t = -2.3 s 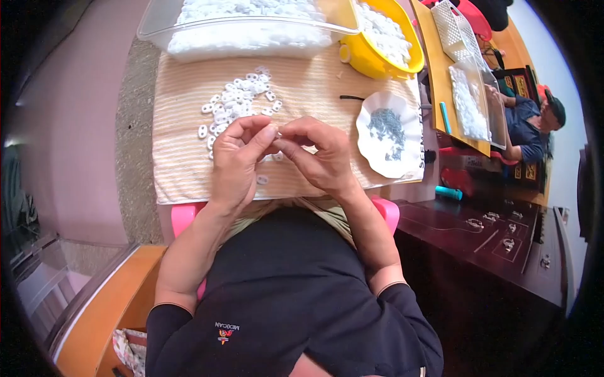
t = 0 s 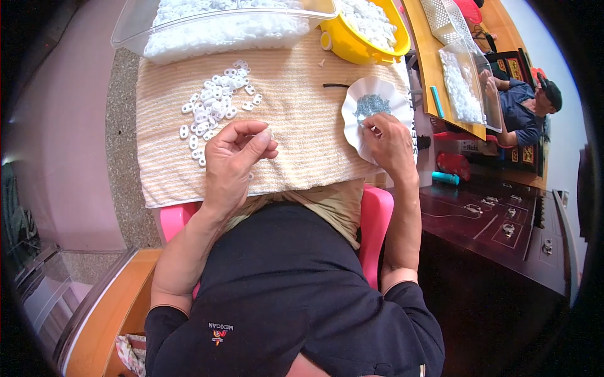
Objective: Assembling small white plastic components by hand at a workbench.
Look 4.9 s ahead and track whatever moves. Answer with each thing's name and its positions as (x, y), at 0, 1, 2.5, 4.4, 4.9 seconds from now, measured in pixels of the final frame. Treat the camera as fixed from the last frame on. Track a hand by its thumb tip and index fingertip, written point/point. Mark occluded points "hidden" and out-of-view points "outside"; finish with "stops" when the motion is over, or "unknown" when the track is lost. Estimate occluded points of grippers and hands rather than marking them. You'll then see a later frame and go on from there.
tiny metal spring: hidden (370, 120) (287, 140) stops
left hand: (264, 135)/(265, 126) (268, 138)/(270, 129) (279, 143)/(280, 141) (279, 146)/(281, 136) (280, 146)/(282, 135)
right hand: (370, 129)/(370, 124) (376, 127)/(374, 118) (292, 142)/(287, 139) (289, 141)/(288, 141) (289, 140)/(290, 142)

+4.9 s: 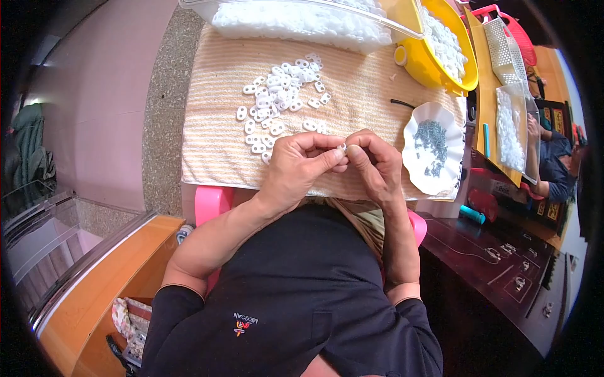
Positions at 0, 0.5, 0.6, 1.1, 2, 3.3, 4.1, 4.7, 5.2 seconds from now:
small white plastic insert: (342, 148) (342, 153) (343, 151) (337, 136) (301, 103) (311, 111) (323, 125) (329, 132) (331, 134)
left hand: (340, 153)/(344, 141) (342, 156)/(345, 146) (342, 155)/(346, 146) (329, 140)/(334, 128) (291, 108)/(293, 96) (303, 116)/(305, 103) (317, 128)/(321, 119) (323, 132)/(327, 126) (327, 136)/(330, 129)
right hand: (349, 148)/(349, 150) (350, 149)/(350, 154) (351, 149)/(350, 153) (356, 141)/(351, 131) (318, 131)/(321, 127) (351, 129)/(344, 120) (347, 132)/(345, 114) (344, 138)/(340, 120) (347, 139)/(342, 119)

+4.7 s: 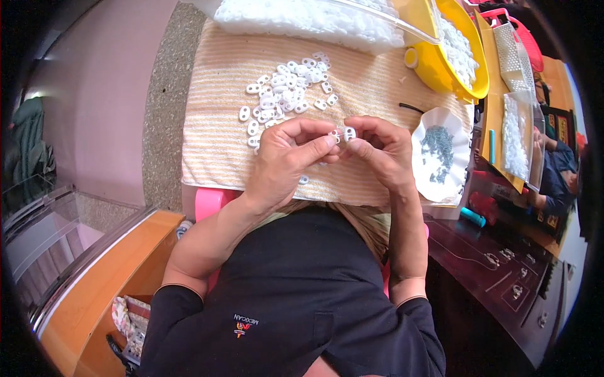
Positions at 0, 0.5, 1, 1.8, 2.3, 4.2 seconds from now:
right hand: (351, 142)/(346, 123) (353, 143)/(349, 122) (353, 146)/(348, 125) (349, 151)/(343, 131) (350, 152)/(343, 132) (449, 84)/(460, 70)

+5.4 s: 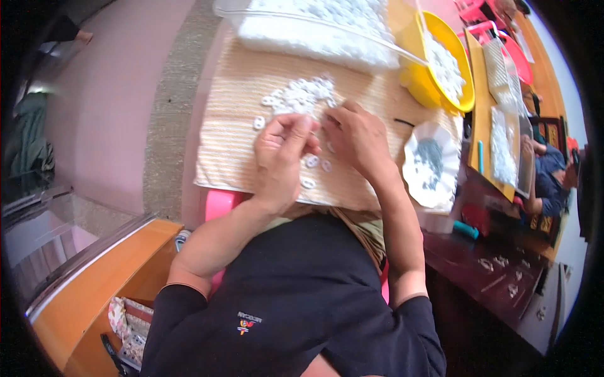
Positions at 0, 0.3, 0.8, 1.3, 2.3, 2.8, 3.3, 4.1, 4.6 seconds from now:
small white plastic insert: hidden hidden (347, 136) (337, 147) (343, 151) (342, 152) (349, 159) (359, 171) (366, 181)
tiny metal spring: hidden hidden hidden hidden hidden hidden hidden (410, 174) (368, 181)
left hand: (306, 120)/(310, 122) (318, 124)/(323, 129) (341, 136)/(346, 140) (326, 137)/(328, 139) (336, 146)/(338, 145) (335, 145)/(337, 146) unknown
right hand: (334, 124)/(334, 118) (339, 129)/(341, 126) (353, 136)/(350, 140) (349, 160)/(353, 151) (423, 174)/(425, 168) (423, 176)/(422, 172) (424, 177)/(423, 173) (412, 176)/(419, 174) (372, 183)/(383, 180)

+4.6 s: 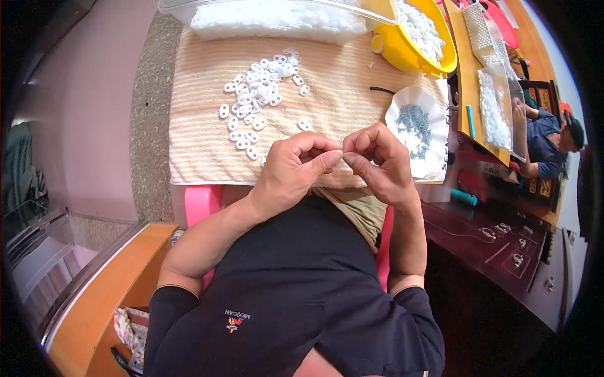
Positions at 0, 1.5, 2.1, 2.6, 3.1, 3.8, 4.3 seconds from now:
tiny metal spring: (343, 154) (329, 140) stops
left hand: (338, 157)/(338, 152) (325, 139)/(323, 142) (326, 141)/(324, 139) (323, 139)/(322, 140) (315, 131)/(316, 138) (321, 136)/(320, 139) (323, 135)/(323, 140)
right hand: (348, 156)/(358, 150) (335, 144)/(347, 136) (338, 144)/(346, 138) (332, 145)/(343, 138) (324, 140)/(334, 146) (331, 138)/(338, 134) (333, 138)/(342, 136)

